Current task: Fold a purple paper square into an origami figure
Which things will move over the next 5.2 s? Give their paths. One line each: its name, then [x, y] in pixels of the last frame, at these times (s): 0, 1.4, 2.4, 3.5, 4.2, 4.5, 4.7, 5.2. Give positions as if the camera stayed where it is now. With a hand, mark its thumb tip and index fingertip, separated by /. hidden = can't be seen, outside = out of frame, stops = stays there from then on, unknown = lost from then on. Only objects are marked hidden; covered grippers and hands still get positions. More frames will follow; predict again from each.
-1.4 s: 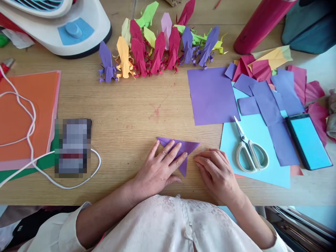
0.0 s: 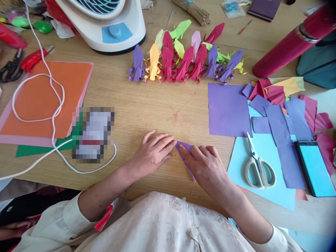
folded purple paper triangle: [186, 154] [189, 155] [189, 154] [190, 155] [195, 157] stops
left hand: [171, 154]/[179, 143] [174, 142]/[186, 118] [167, 136]/[182, 117] unknown
right hand: [193, 161]/[181, 147] [198, 164]/[192, 158] [200, 165]/[191, 156] [196, 167]/[191, 158] [205, 172]/[198, 164] [214, 175]/[206, 167] [218, 168]/[211, 161] [213, 153]/[212, 154]

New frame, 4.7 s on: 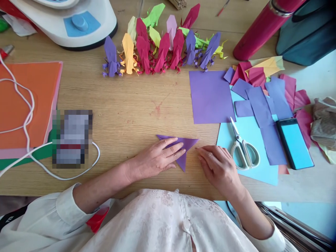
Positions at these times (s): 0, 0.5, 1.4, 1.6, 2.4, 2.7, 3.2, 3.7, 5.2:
folded purple paper triangle: [181, 148] [180, 147] [180, 147] [181, 148] [184, 150] [182, 151] [181, 137] [175, 132] [174, 133]
left hand: [175, 163]/[185, 151] [177, 173]/[186, 152] [179, 172]/[187, 153] [179, 171]/[188, 153] [180, 148]/[185, 144] [178, 149]/[177, 144] [186, 140]/[181, 136] [181, 130]/[172, 134] [179, 132]/[175, 135]
right hand: [203, 156]/[196, 150] [198, 142]/[197, 143] [200, 138]/[201, 140] [204, 138]/[202, 136] [197, 148]/[194, 149] [189, 145]/[191, 147] [183, 139]/[185, 137] [178, 133]/[183, 135] [179, 134]/[182, 136]

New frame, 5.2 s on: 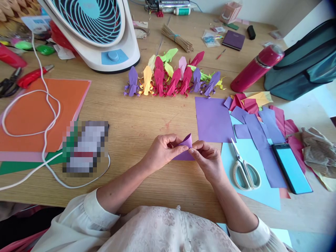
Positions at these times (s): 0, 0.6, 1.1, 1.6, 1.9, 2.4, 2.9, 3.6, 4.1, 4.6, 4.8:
folded purple paper triangle: [184, 149] [185, 150] [185, 151] [186, 150] [185, 151] [186, 151] [187, 152] [187, 153] stops

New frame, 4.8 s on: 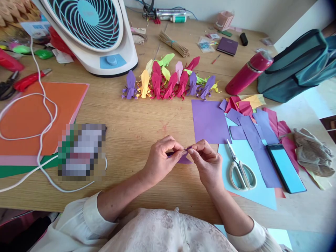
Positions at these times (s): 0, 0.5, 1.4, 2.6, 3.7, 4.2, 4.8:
folded purple paper triangle: [183, 157] [183, 159] [175, 166] [169, 156] stops
left hand: [187, 150]/[182, 156] [188, 152]/[184, 158] [184, 153]/[182, 158] [169, 169]/[172, 155] [168, 163]/[168, 150] [169, 174]/[174, 151] [165, 152]/[166, 146]
right hand: [189, 149]/[189, 152] [191, 149]/[192, 153] [187, 150]/[190, 159] [187, 172]/[176, 165] [183, 174]/[177, 162] [187, 174]/[182, 162] [195, 163]/[190, 157]

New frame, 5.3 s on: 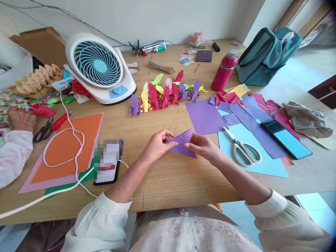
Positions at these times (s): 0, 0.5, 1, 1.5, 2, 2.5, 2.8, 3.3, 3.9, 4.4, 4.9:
folded purple paper triangle: [182, 143] [183, 138] [186, 138] [184, 132] [180, 136] [176, 138] [174, 144] [174, 145] [175, 146] [179, 150] [182, 145]
left hand: [179, 144]/[175, 139] [174, 144]/[171, 149] [174, 144]/[171, 151] [174, 139]/[167, 146] [166, 136]/[168, 135] [169, 140]/[173, 133] [171, 136]/[172, 137] [176, 137]/[175, 138] [174, 148]/[179, 140] [177, 142]/[180, 131] [175, 141]/[178, 143]
right hand: [185, 146]/[183, 143] [183, 132]/[186, 142] [189, 129]/[191, 136] [189, 140]/[187, 124] [187, 143]/[182, 134] [186, 139]/[181, 133] [183, 147]/[177, 139] [183, 148]/[189, 149] [182, 147]/[189, 149] [187, 145]/[185, 145] [186, 148]/[181, 145]

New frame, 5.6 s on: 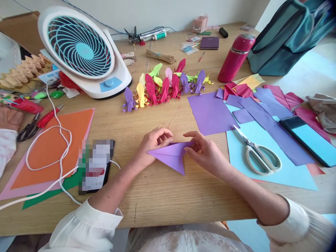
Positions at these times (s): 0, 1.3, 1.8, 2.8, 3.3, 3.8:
folded purple paper triangle: [173, 155] [173, 153] [173, 153] [176, 155] [179, 155] [185, 154]
right hand: [186, 150]/[183, 138] [178, 164]/[179, 147] [178, 165]/[181, 151] [183, 173]/[184, 162] [185, 175]/[185, 163] [203, 183]/[199, 181]

